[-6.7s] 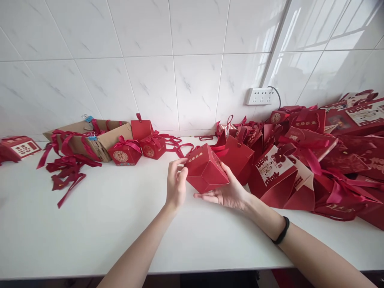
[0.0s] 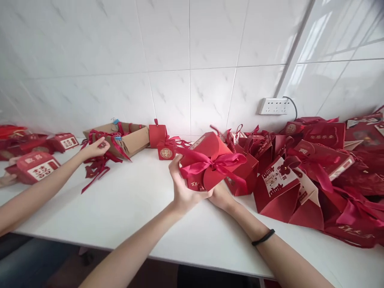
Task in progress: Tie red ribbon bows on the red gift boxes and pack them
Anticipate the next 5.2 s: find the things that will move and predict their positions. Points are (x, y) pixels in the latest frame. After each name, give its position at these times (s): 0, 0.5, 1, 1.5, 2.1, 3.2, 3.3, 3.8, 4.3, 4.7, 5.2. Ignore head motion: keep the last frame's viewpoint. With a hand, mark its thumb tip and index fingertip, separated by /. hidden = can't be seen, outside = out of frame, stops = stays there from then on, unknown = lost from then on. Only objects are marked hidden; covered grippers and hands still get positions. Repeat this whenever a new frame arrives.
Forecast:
red gift box with gold emblem, bow and cord handles: (204, 170) (208, 169) (194, 162) (205, 166) (205, 180) (193, 178) (194, 182) (187, 183) (191, 182) (193, 183) (194, 184)
red gift box with gold emblem and bow: (211, 146) (183, 151) (152, 157) stops
left hand: (217, 186)/(182, 155) (216, 191)/(188, 161) (204, 183)/(184, 160) (210, 186)/(193, 166) (198, 169)/(194, 176) (196, 176)/(193, 177) (193, 171)/(192, 174) (189, 166)/(187, 176) (193, 174)/(180, 181) (190, 176)/(179, 181) (188, 177)/(178, 181)

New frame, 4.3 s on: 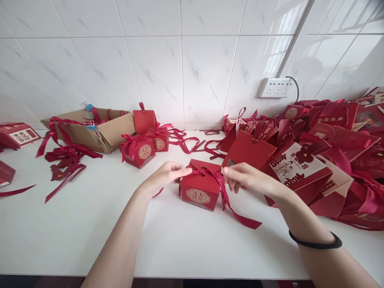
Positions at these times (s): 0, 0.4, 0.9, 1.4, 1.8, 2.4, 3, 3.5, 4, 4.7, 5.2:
red gift box with gold emblem, bow and cord handles: (201, 186) (202, 185) (201, 186) (206, 192) (203, 194) (203, 194) (205, 195) (214, 197) (212, 198) (213, 199) (212, 193)
left hand: (194, 169)/(178, 179) (191, 172)/(177, 178) (188, 174)/(175, 178) (190, 181)/(177, 184) (189, 178)/(174, 182) (190, 179)/(180, 184) (191, 180)/(182, 186) (196, 183)/(184, 188) (192, 191)/(189, 181) (217, 159)/(216, 163) (207, 171)/(208, 175)
right hand: (222, 169)/(231, 184) (221, 172)/(224, 183) (222, 177)/(229, 186) (224, 183)/(233, 191) (223, 187)/(235, 193) (225, 190)/(232, 192) (230, 182)/(238, 193) (214, 173)/(210, 183) (208, 175)/(207, 178) (209, 176)/(209, 182) (213, 169)/(211, 173)

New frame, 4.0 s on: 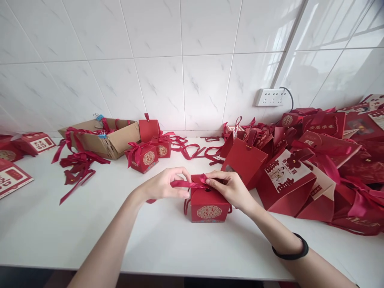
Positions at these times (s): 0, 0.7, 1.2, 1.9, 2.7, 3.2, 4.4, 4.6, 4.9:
red gift box with gold emblem, bow and cord handles: (209, 200) (210, 201) (210, 196) (210, 197) (212, 193) stops
left hand: (191, 194)/(189, 184) (213, 164)/(213, 168) (205, 176)/(207, 179) (211, 171)/(213, 181) (205, 170)/(205, 177) (202, 178)/(197, 185) (205, 175)/(201, 182) stops
right hand: (205, 179)/(205, 182) (206, 179)/(206, 186) (210, 174)/(208, 177) (212, 170)/(210, 172) (217, 173)/(216, 179) (224, 176)/(225, 183) (219, 177)/(221, 181) (223, 172)/(221, 179) (222, 172)/(220, 175)

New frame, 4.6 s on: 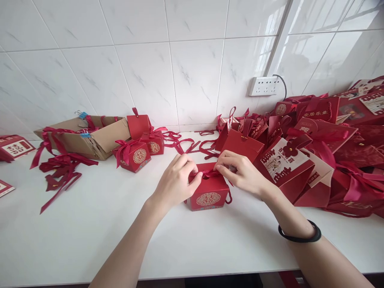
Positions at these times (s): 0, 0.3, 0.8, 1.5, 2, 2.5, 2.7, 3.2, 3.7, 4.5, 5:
left hand: (198, 172)/(195, 177) (199, 173)/(195, 178) (199, 174)/(195, 180) (200, 175)/(194, 183) (200, 176)/(194, 185) (198, 175)/(195, 172) (194, 176)/(195, 176) (190, 178)/(192, 177) (199, 178)/(195, 177) (196, 174)/(192, 179) (200, 173)/(195, 180)
right hand: (217, 166)/(216, 174) (216, 166)/(215, 170) (213, 162)/(207, 162) (203, 168)/(204, 164) (198, 163)/(194, 157) (211, 175)/(220, 180) (213, 175)/(219, 178) (222, 177)/(228, 178) (214, 169)/(214, 168) (208, 176)/(206, 177) (208, 176)/(205, 176)

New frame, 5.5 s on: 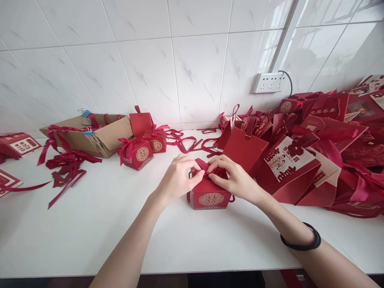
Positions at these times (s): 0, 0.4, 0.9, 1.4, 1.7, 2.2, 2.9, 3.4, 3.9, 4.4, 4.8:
right hand: (211, 174)/(209, 175) (211, 175)/(209, 176) (211, 174)/(208, 176) (211, 174)/(209, 176) (211, 174)/(209, 175) (209, 174)/(209, 175) (210, 174)/(208, 176) (210, 173)/(208, 170) (206, 176)/(207, 175) (216, 169)/(214, 174) (217, 172)/(222, 176)

